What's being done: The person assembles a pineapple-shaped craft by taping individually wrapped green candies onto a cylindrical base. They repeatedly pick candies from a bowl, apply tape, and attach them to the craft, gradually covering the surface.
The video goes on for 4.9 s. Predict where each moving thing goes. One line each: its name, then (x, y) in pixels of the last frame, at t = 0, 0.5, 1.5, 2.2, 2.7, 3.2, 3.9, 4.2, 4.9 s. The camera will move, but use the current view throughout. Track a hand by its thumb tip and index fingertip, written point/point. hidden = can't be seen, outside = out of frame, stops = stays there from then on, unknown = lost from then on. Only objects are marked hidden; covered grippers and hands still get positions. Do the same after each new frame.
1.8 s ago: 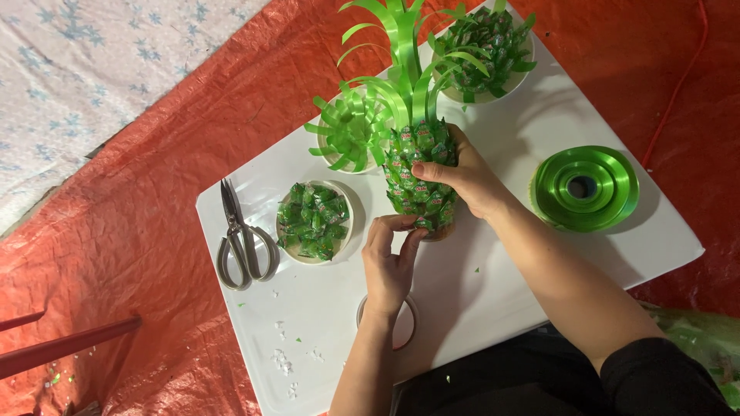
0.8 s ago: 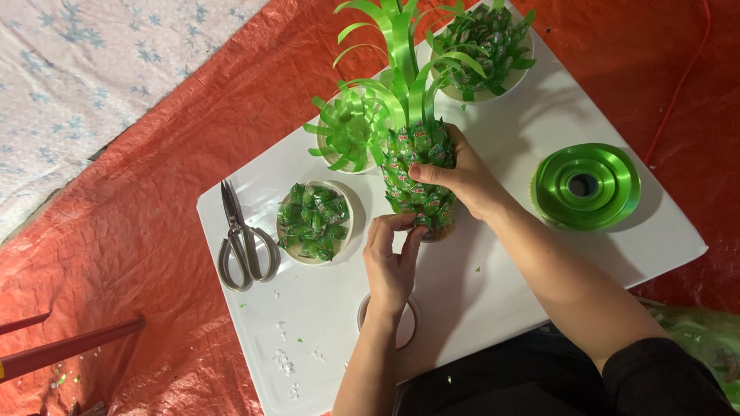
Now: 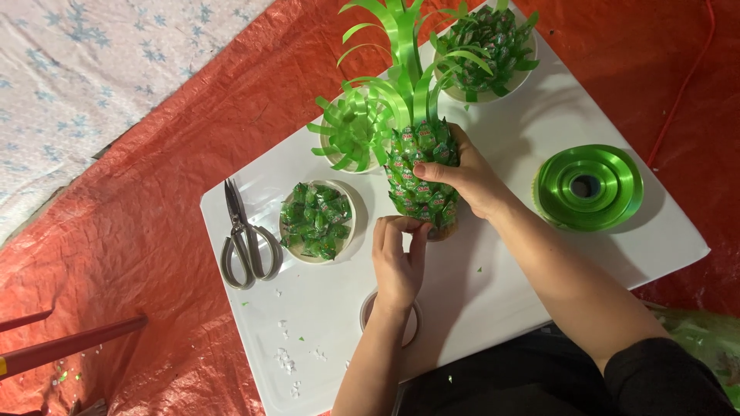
pineapple craft with green ribbon leaves: (422, 162) (419, 160) (422, 162) (418, 166) (424, 163) (436, 168) (442, 129) (434, 128) (441, 145)
left hand: (426, 223)/(416, 227) (426, 223)/(411, 229) (435, 230)/(407, 233) (436, 225)/(396, 226) (419, 227)/(396, 218) (392, 232)/(386, 216) (400, 233)/(387, 202) (399, 238)/(384, 197) (416, 250)/(409, 199)
right hand: (411, 177)/(423, 137) (411, 177)/(423, 137) (416, 174)/(425, 137) (418, 176)/(426, 138) (423, 165)/(435, 122) (466, 164)/(437, 155) (485, 120)/(456, 113) (483, 129)/(449, 108) (515, 128)/(479, 98)

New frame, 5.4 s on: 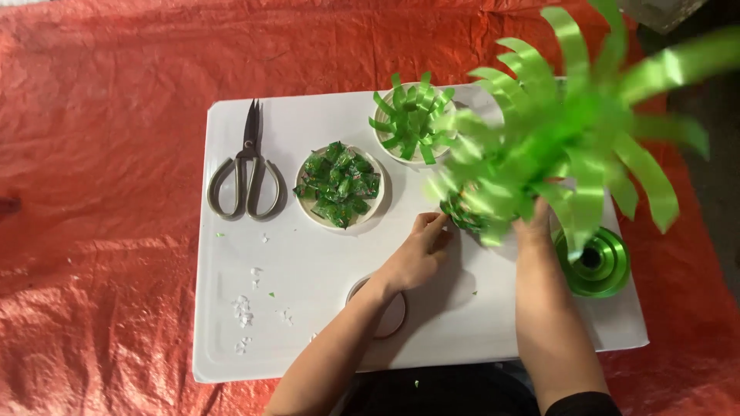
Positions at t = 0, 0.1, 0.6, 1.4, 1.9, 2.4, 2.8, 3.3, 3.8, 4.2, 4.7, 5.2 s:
green wrapped candy: hidden hidden hidden hidden hidden hidden hidden hidden (338, 194) (408, 218) (417, 227) (376, 201)
left hand: (440, 257)/(443, 215) (440, 258)/(444, 214) (446, 255)/(455, 245) (335, 192)/(344, 173) (356, 204)/(350, 186) (351, 177)/(341, 161) (348, 207)/(364, 204) (363, 208)/(361, 207) (339, 186)/(340, 182) (393, 206)/(395, 200) (342, 193)/(345, 177) (380, 211)/(371, 204)
right hand: (567, 173)/(547, 156) (572, 169)/(550, 155) (616, 178)/(576, 180) (395, 291)/(392, 284) (398, 260)/(391, 247) (399, 250)/(391, 237) (397, 250)/(390, 239) (397, 253)/(388, 242) (394, 250)/(387, 238) (404, 232)/(405, 211) (402, 241)/(407, 206) (394, 249)/(407, 190)

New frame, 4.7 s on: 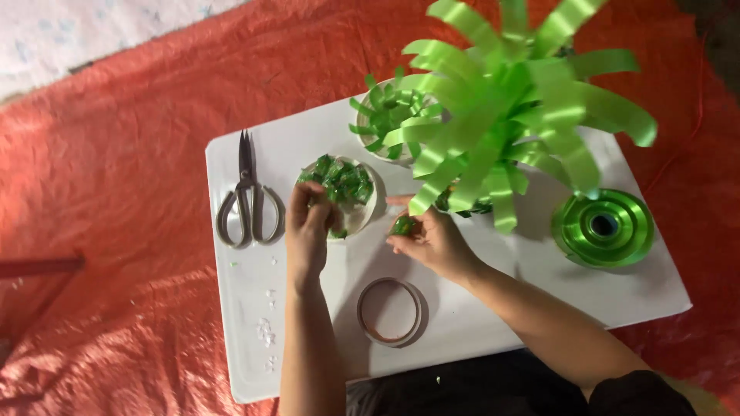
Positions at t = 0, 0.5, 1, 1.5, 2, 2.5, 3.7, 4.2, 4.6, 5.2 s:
green wrapped candy: (404, 225) (359, 207) (370, 213) (389, 213) (390, 218) (392, 226) (397, 239) (394, 240) (383, 218) (387, 215)
left hand: (324, 207)/(324, 191) (365, 216)/(355, 211) (375, 224)/(361, 183) (372, 220)/(370, 185) (378, 213)/(381, 212) (383, 220)/(382, 221) (394, 232)/(389, 233) (392, 231)/(391, 234) (376, 211)/(379, 214) (379, 205)/(376, 211)
right hand: (391, 242)/(389, 206) (385, 251)/(387, 190) (391, 229)/(383, 224) (396, 223)/(397, 231) (396, 224)/(399, 234) (397, 234)/(405, 240) (394, 228)/(397, 230) (396, 230)/(397, 233) (391, 227)/(387, 228) (388, 224)/(391, 232)

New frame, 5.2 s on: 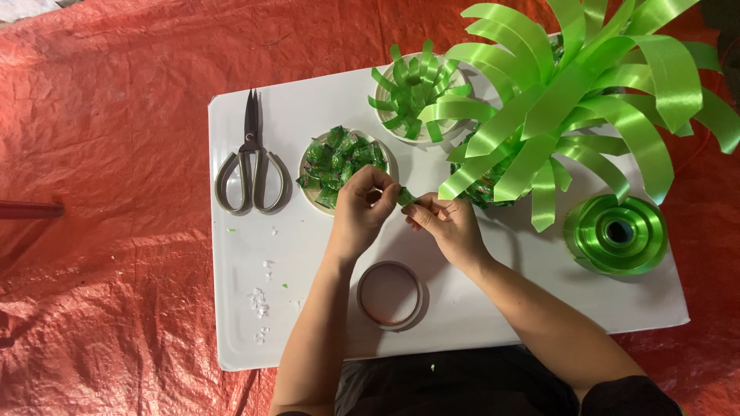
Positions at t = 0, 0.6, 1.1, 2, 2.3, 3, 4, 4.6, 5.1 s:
pineapple craft with green ribbon leaves: (497, 155) (497, 155) (497, 155) (499, 156) (496, 154) (501, 144) (505, 141) (502, 141) (499, 140)
green wrapped candy: (405, 198) (400, 200) (414, 223) (369, 192) (376, 193) (404, 200) (458, 199) (478, 199) (479, 200)
left hand: (398, 186)/(393, 192) (394, 187)/(388, 195) (418, 240)/(423, 220) (368, 202)/(356, 183) (374, 206)/(365, 184) (403, 205)/(398, 188) (455, 210)/(446, 183) (476, 204)/(475, 189) (477, 204)/(475, 192)
right hand: (405, 208)/(405, 216) (401, 208)/(405, 224) (419, 227)/(416, 245) (506, 222)/(519, 178) (492, 192)/(511, 132) (506, 140)/(531, 95) (511, 126)/(517, 110) (501, 135)/(513, 117) (493, 134)/(512, 114)

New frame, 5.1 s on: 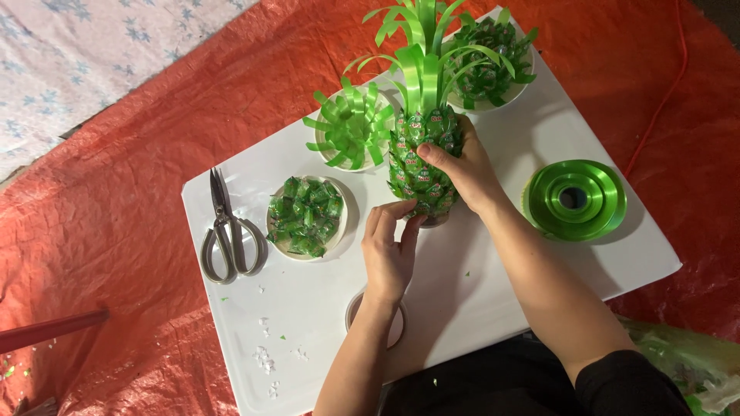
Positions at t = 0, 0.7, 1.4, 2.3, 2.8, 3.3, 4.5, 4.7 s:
pineapple craft with green ribbon leaves: (424, 148) (425, 150) (426, 150) (426, 153) (425, 153) (425, 152) (440, 150) (441, 150)
left hand: (420, 214)/(412, 204) (421, 215)/(413, 203) (420, 216)/(411, 204) (427, 219)/(416, 211) (431, 218)/(411, 213) (426, 222)/(392, 213) (411, 241)/(391, 185) (417, 238)/(392, 185)
right hand: (409, 148)/(430, 121) (411, 152)/(431, 122) (416, 152)/(433, 125) (415, 155)/(427, 124) (412, 154)/(437, 127) (419, 160)/(427, 125) (464, 131)/(462, 104) (472, 130)/(464, 102)

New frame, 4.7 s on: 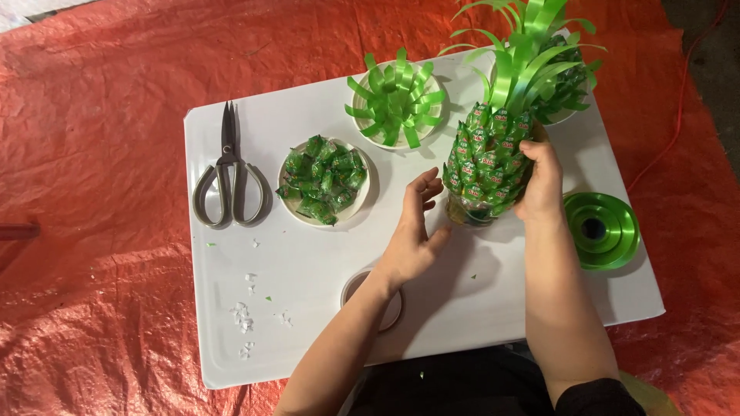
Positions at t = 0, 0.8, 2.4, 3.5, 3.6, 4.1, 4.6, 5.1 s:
pineapple craft with green ribbon leaves: (489, 150) (481, 159) (468, 171) stops
green wrapped candy: hidden hidden (316, 215) (328, 212) (330, 208) (317, 201) (318, 194) (327, 192)
left hand: (444, 231)/(434, 171) (429, 232)/(420, 161) (299, 221)/(310, 205) (315, 206)/(319, 200) (317, 208)/(321, 201) (304, 193)/(309, 189) (307, 190)/(308, 186) (281, 182)/(283, 181)
right hand: (524, 140)/(521, 110) (502, 179)/(510, 131) (686, 260)/(575, 277) (357, 266)/(336, 221) (352, 261)/(331, 217) (353, 252)/(335, 213) (322, 209)/(328, 191) (332, 202)/(322, 175)

